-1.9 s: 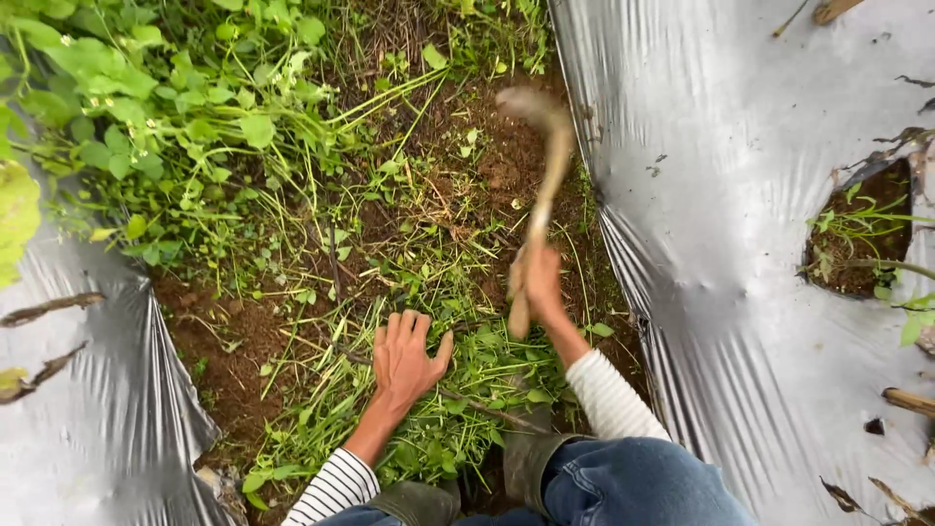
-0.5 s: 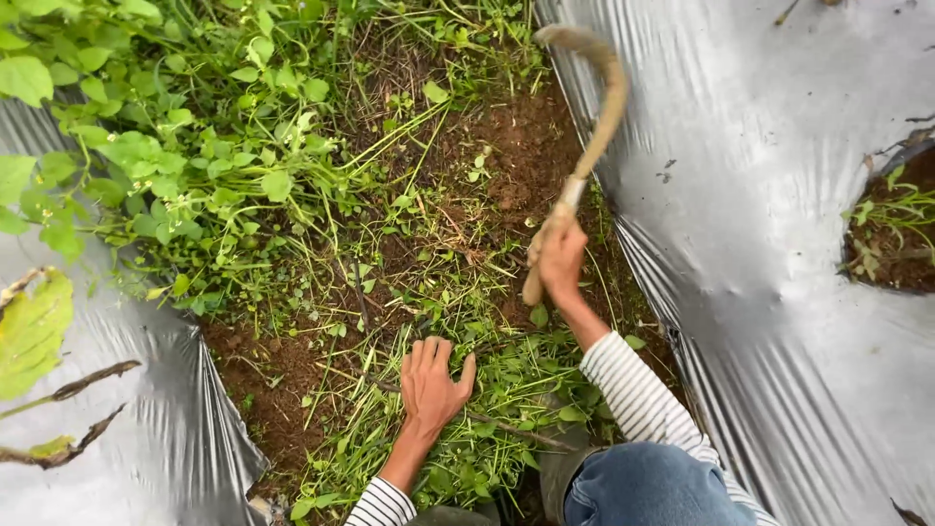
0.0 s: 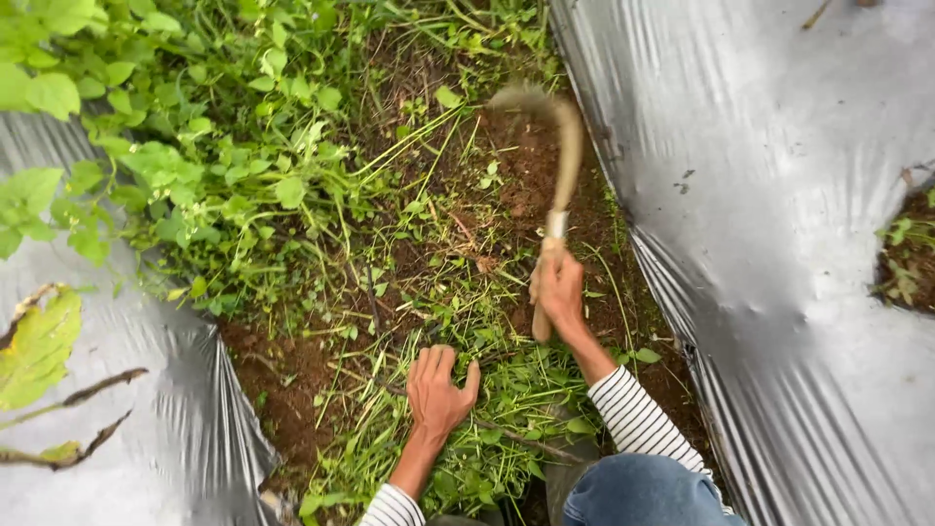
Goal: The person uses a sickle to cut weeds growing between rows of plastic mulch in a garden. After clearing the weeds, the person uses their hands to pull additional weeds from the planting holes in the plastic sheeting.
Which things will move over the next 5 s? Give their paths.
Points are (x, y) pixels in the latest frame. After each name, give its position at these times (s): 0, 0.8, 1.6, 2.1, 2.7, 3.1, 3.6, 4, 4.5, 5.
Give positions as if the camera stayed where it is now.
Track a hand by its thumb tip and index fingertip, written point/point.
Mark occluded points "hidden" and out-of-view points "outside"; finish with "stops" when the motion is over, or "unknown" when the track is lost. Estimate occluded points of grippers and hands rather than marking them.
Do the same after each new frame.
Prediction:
sickle with wooden handle: (560, 209) (584, 200) (563, 171) (533, 235) (534, 256) (494, 314) (519, 209) (497, 197) (445, 188) (428, 268)
left hand: (475, 362)/(459, 360) (471, 360)/(459, 363) (470, 361)/(461, 363) (472, 361)/(459, 366) (472, 365)/(454, 351) (439, 345)/(400, 311) (424, 325)/(417, 314) (425, 362)/(409, 354) (446, 387)/(426, 373) (438, 382)/(406, 368)
right hand: (548, 240)/(539, 257) (565, 241)/(554, 262) (546, 212)/(531, 229) (540, 260)/(527, 290) (543, 279)/(532, 313) (510, 336)/(522, 366) (517, 245)/(512, 265) (485, 260)/(490, 264) (445, 243)/(451, 254) (459, 327)/(462, 303)

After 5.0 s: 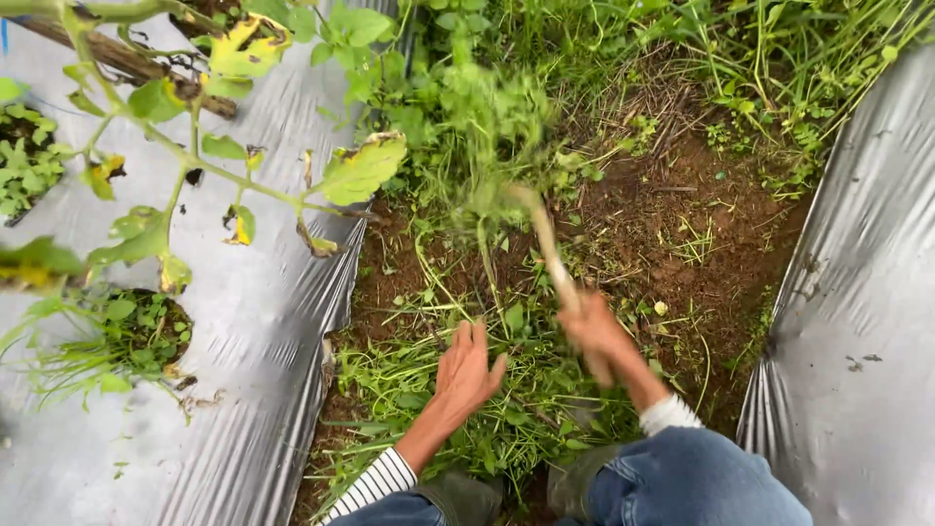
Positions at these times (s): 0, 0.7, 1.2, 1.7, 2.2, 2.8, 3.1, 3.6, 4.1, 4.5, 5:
sickle with wooden handle: (554, 266) (639, 208) (564, 253) (531, 298) (539, 303) (574, 230) (580, 234) (520, 255) (521, 265) (528, 254) (510, 249)
left hand: (502, 359)/(483, 330) (489, 348)/(475, 341) (489, 348)/(471, 356) (483, 344)/(470, 356) (482, 344)/(467, 352) (480, 344)/(466, 355) (477, 340)/(461, 345) stops
right hand: (547, 330)/(559, 312) (586, 261)/(586, 258) (553, 308)/(556, 312) (544, 353)/(548, 353) (556, 357)/(558, 356) (550, 294)/(551, 289) (557, 298)/(558, 289) (520, 312)/(524, 302) (525, 322)/(525, 315) (521, 309)/(522, 301) (507, 302)/(508, 296)

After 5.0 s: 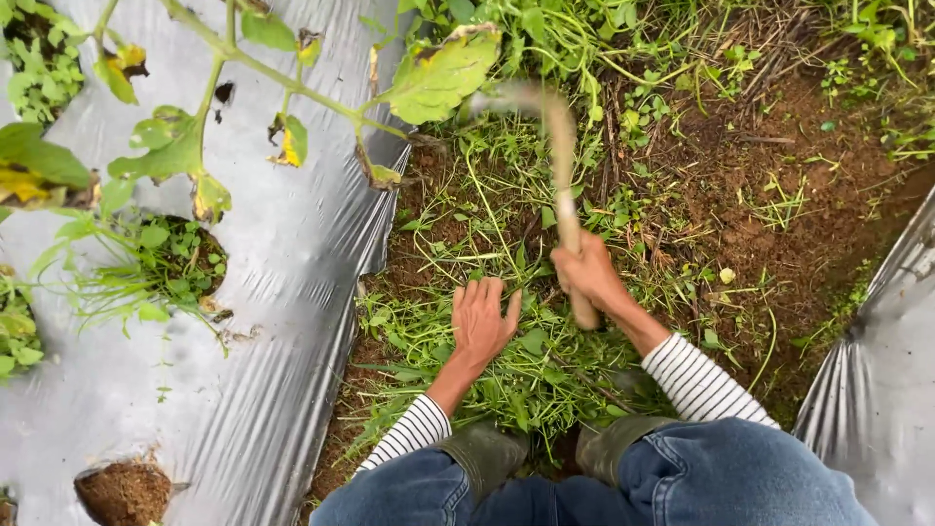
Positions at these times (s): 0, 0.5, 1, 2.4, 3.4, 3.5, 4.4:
sickle with wooden handle: (564, 194) (536, 265) (602, 201) (578, 191) (549, 201) (586, 181) (546, 196)
right hand: (555, 253)/(555, 247) (567, 321)/(564, 304) (576, 262)/(576, 260) (565, 250)/(569, 240) (549, 263)/(552, 255) (564, 239)/(566, 227) (552, 257)/(553, 251)

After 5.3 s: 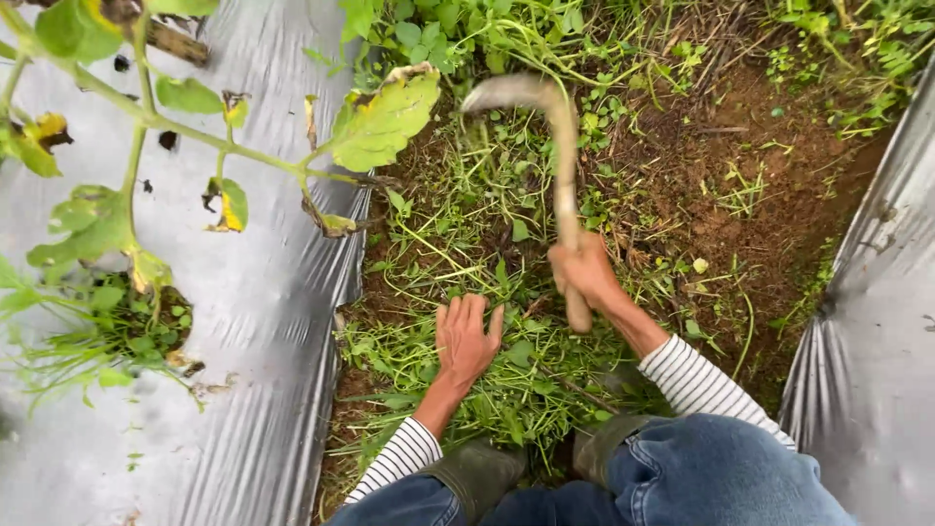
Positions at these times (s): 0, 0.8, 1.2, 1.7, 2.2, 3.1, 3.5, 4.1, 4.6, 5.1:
sickle with wooden handle: (565, 190) (561, 234) (613, 199) (626, 193) (601, 187) (533, 238) (535, 237) (530, 190) (532, 233) (544, 202)
left hand: (501, 308)/(487, 310) (499, 310)/(482, 309) (508, 300)/(488, 244) (512, 306)/(493, 295) (505, 309)/(491, 303) (500, 312)/(483, 305) stops
right hand: (550, 250)/(552, 254) (562, 279)/(563, 292) (608, 249)/(610, 247) (608, 247)/(607, 249) (583, 237)/(585, 238) (546, 285)/(556, 284) (548, 282)/(554, 284) (526, 240)/(530, 242) (548, 280)/(551, 272) (536, 253)/(541, 247)

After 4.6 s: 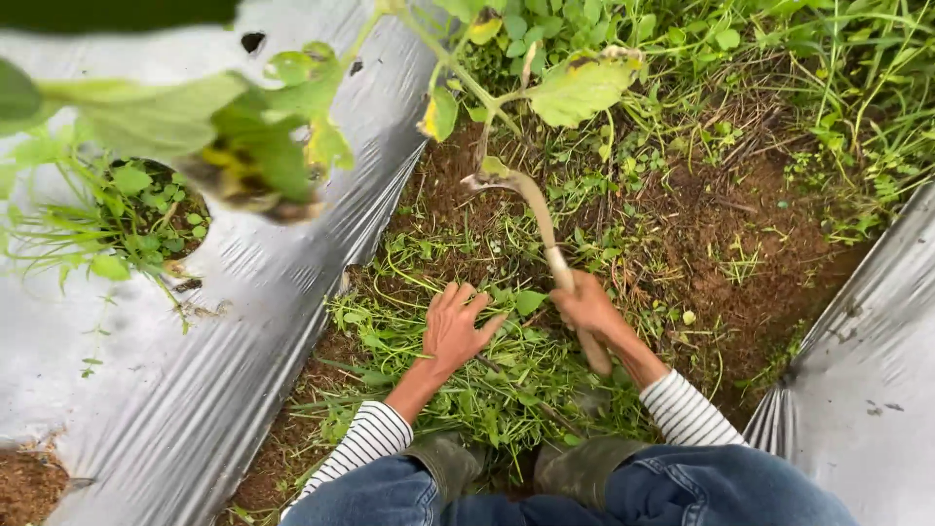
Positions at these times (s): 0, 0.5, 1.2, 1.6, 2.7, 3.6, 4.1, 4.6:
sickle with wooden handle: (552, 248) (573, 223) (555, 217) (562, 222) (555, 256) (539, 238) (510, 239) (510, 239)
left hand: (502, 317)/(486, 304) (501, 317)/(485, 305) (500, 318)/(485, 306) (500, 317)/(485, 303) (453, 223)/(415, 191) (446, 309)/(442, 287) (400, 368)/(388, 348) (373, 338)/(359, 318)
right hand: (554, 296)/(556, 290) (550, 268)/(554, 265) (537, 266)/(541, 262) (544, 268)/(546, 261) (554, 299)/(560, 281) (530, 278)/(529, 281) (464, 247)/(482, 233) (404, 216)/(415, 224)

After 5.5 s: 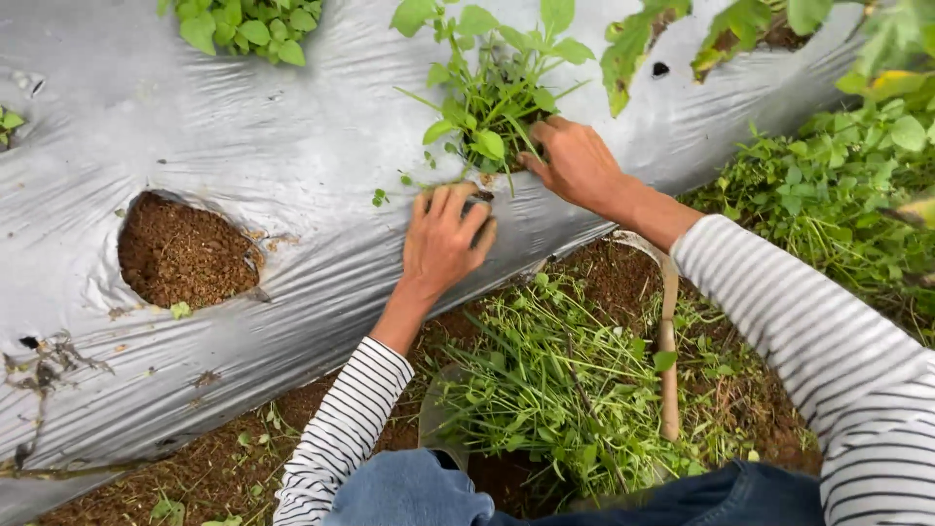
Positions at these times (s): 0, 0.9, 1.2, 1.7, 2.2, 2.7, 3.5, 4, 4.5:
clump of leafy weeds and grass: (497, 102) (490, 89) (487, 87) (477, 103) (483, 104) (473, 101) (483, 92) (460, 90) (486, 103)
left hand: (493, 221)/(484, 213) (503, 234)/(483, 207) (504, 238)/(485, 209) (501, 232)/(481, 206) stops
right hand: (525, 158)/(536, 145) (517, 161)/(519, 157) (526, 119)/(536, 92) (516, 134)/(513, 134) (554, 122)/(549, 101) (525, 169)/(543, 165) (555, 139)/(577, 148) (483, 115)/(484, 104) (544, 136)/(549, 128)

